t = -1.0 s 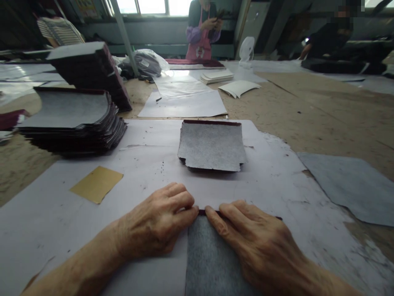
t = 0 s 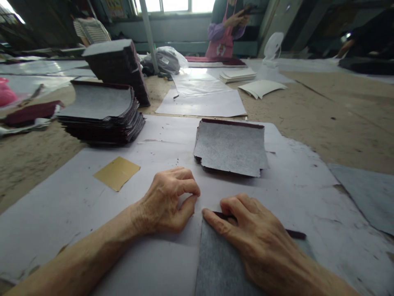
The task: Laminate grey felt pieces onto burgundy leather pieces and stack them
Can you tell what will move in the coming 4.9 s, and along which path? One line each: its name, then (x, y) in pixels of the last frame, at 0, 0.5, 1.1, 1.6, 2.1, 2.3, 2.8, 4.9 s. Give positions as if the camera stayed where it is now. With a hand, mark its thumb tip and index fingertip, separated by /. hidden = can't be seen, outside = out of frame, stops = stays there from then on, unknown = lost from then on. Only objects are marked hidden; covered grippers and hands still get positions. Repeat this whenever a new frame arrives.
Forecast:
grey felt piece with folded burgundy edge: (234, 265) (235, 262) (254, 234) (295, 222) (232, 148) (229, 149) hidden (236, 146)
left hand: (193, 196)/(200, 200) (218, 213)/(220, 210) (212, 208)/(209, 214) (214, 174)/(201, 183) (211, 114)/(206, 121) (209, 117)/(204, 119) (210, 121)/(205, 116) (259, 181)/(261, 156)
right hand: (234, 225)/(205, 216) (236, 218)/(232, 225) (304, 221)/(304, 239) outside (260, 122)/(260, 128) (258, 121)/(258, 124) unknown

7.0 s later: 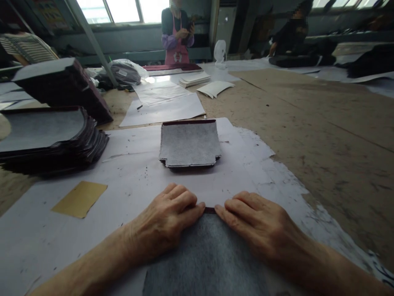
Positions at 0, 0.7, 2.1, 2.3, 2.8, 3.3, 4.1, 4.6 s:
grey felt piece backed with burgundy leather: (206, 259) (208, 248) (204, 258) (199, 255) (188, 251) (178, 244) (179, 240) (176, 240)
left hand: (192, 212)/(208, 208) (193, 215)/(210, 208) (196, 218)/(210, 212) (184, 213)/(205, 208) (169, 211)/(187, 207) (163, 208)/(181, 204) (147, 199)/(165, 203) (146, 224)/(154, 230)
right hand: (232, 218)/(217, 211) (248, 218)/(231, 215) (227, 214)/(211, 216) (220, 222)/(210, 225) (218, 220)/(197, 211) (196, 213)/(185, 216) (196, 215)/(177, 205) (187, 202)/(170, 198)

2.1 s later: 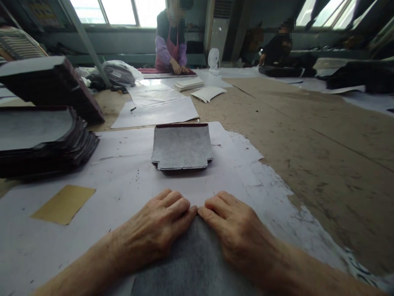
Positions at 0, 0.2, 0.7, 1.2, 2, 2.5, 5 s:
grey felt piece backed with burgundy leather: (194, 261) (188, 259) (178, 255) (168, 249) (169, 245) (166, 244) hidden
left hand: (187, 221)/(201, 214) (175, 217)/(196, 211) (159, 215)/(178, 210) (154, 212)/(172, 208) (137, 203)/(155, 206) (135, 229)/(144, 234) unknown
right hand: (217, 216)/(202, 219) (210, 224)/(200, 228) (208, 222)/(188, 214) (187, 216)/(176, 220) (187, 217)/(168, 208) (178, 205)/(161, 201) unknown

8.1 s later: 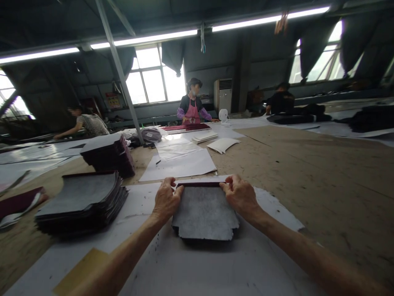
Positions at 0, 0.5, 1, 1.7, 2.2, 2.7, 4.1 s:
small stack of grey and burgundy laminated pieces: (204, 222) (213, 207) (209, 206) (211, 212) (205, 221) (165, 249) (62, 186)
left hand: (181, 184)/(177, 181) (181, 187)/(177, 190) (179, 187)/(176, 190) (194, 207)/(185, 168) (205, 209)/(200, 199) (118, 260)/(139, 236) (42, 190)/(55, 196)
right hand: (223, 181)/(227, 181) (212, 194)/(220, 200) (206, 193)/(205, 194) (211, 196)/(215, 161) unknown

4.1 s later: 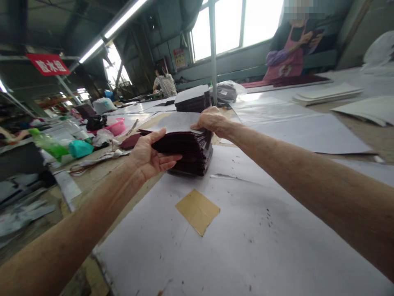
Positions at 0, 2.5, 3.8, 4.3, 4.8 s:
right hand: (192, 119)/(197, 122) (203, 140)/(204, 131) (207, 142)/(208, 140) (205, 136)/(205, 141) (193, 129)/(186, 128)

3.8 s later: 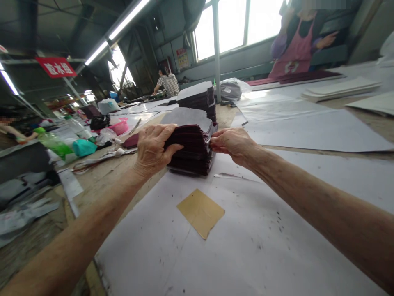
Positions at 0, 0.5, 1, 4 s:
right hand: (209, 140)/(211, 137) (207, 134)/(207, 139) (195, 126)/(187, 125) unknown

